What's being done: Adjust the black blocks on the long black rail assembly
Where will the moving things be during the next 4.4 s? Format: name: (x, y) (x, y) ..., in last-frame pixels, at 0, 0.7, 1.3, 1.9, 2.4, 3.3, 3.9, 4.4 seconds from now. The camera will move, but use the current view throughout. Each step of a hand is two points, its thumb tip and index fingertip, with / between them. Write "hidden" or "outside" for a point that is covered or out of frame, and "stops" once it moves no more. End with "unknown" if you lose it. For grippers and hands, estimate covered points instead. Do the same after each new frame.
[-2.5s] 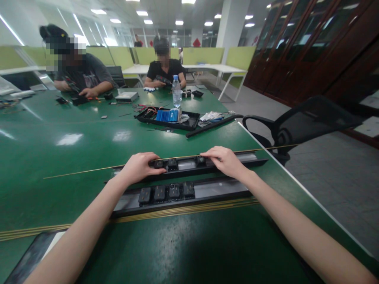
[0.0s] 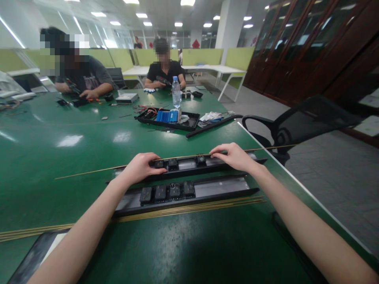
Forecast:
right hand: (214, 154)/(210, 156) (219, 154)/(215, 156) (222, 154)/(219, 156) (224, 152)/(221, 151) (227, 148)/(223, 147) (225, 149)/(222, 149) (216, 152)/(209, 148) (207, 155)/(201, 157)

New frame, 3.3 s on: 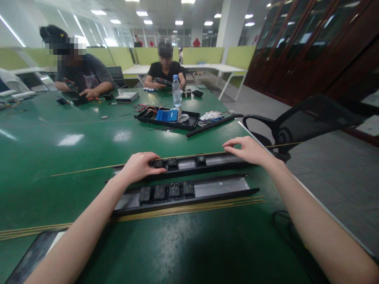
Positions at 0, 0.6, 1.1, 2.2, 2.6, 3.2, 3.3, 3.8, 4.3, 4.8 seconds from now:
right hand: (226, 148)/(222, 148) (216, 152)/(209, 147) (207, 155)/(201, 156) (209, 155)/(206, 156) stops

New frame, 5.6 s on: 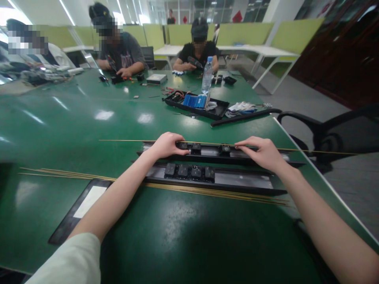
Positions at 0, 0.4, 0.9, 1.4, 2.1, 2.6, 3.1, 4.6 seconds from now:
right hand: (240, 147)/(234, 147) (243, 146)/(237, 146) (245, 146)/(240, 147) (246, 146)/(242, 147) (252, 147)/(248, 148) (252, 147)/(249, 148) (256, 147)/(254, 148) (263, 149)/(262, 149)

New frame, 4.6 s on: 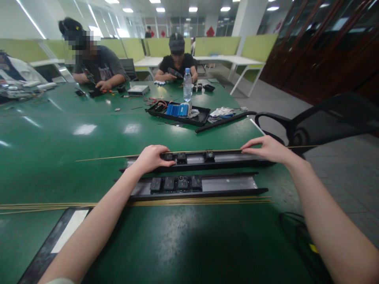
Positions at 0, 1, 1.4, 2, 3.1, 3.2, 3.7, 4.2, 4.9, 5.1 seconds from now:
right hand: (242, 151)/(242, 152) (250, 151)/(249, 151) (253, 151)/(252, 151) (257, 151)/(255, 150) (264, 150)/(263, 150) (263, 148)/(262, 148) (218, 153)/(212, 153) stops

